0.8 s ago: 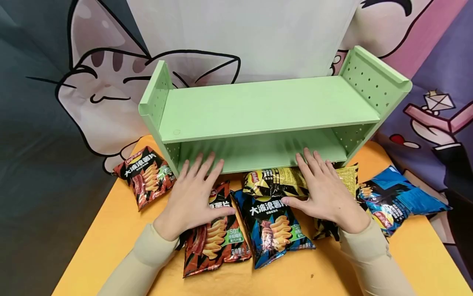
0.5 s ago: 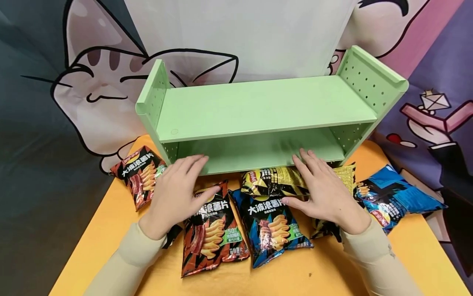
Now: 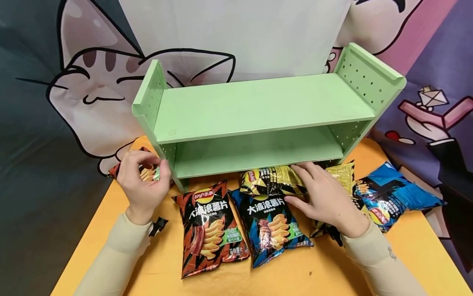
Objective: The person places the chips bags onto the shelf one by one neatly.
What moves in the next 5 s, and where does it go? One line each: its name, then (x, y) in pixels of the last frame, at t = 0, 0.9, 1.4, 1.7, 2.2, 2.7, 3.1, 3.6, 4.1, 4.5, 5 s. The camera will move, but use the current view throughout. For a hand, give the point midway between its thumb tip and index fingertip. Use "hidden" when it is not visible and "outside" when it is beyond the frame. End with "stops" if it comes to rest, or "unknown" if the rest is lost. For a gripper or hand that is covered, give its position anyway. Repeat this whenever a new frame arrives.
yellow and black chips bag: (273, 180) (272, 181) (272, 181) (271, 180) (274, 184) (288, 195) (297, 198) (301, 200) (301, 198) stops
left hand: (155, 159) (171, 152) (172, 155) stops
right hand: (288, 183) (287, 184) (287, 184) (288, 185) (297, 190) (321, 195) (328, 197) (324, 207) (317, 196) (313, 199) (309, 202)

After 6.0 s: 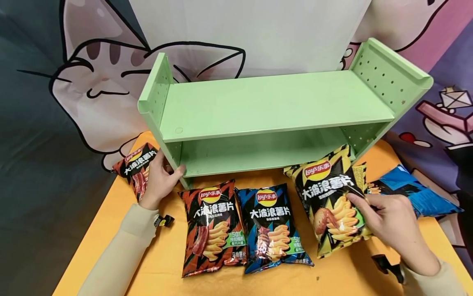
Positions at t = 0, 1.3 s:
yellow and black chips bag: (330, 202) (355, 89)
right hand: (363, 210) (387, 93)

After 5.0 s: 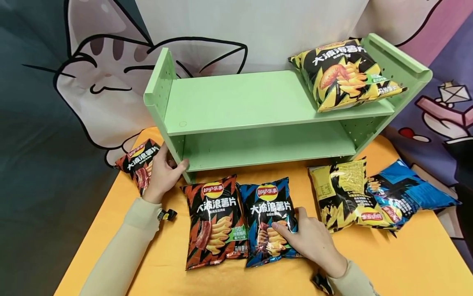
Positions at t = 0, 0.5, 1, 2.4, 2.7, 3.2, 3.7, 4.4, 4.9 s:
blue and black chips bag: (270, 221) (270, 222) (271, 221) (276, 217) (279, 215) (291, 205) (297, 173) (278, 87) (271, 74)
right hand: (286, 217) (284, 217) (285, 224) (302, 224) (307, 222) (325, 213) (343, 182) (316, 86) (299, 63)

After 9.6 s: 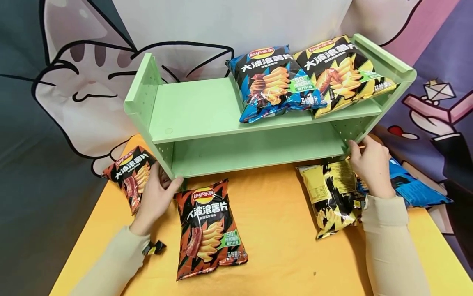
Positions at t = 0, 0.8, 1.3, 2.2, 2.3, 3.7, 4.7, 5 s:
red and black chips bag: (208, 228) (211, 227) (227, 230) (236, 228) (237, 230) (203, 118) (194, 90) (196, 92)
left hand: (171, 167) (193, 214) (214, 212) (226, 219) (227, 222) (164, 103) (169, 78) (166, 84)

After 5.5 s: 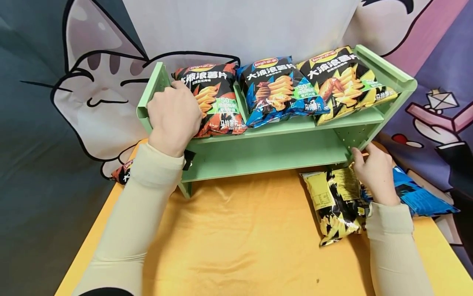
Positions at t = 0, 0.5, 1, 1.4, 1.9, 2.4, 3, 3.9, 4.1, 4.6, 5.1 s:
red and black chips bag: (124, 173) (124, 173) (124, 173) (124, 173) (124, 173) (148, 180) (148, 179) (147, 184) (144, 189) (133, 193) (159, 198)
left hand: (176, 88) (185, 74) (154, 111) (123, 147) (125, 172) (127, 172) (125, 175) (126, 182) (121, 189) (107, 200) (124, 216)

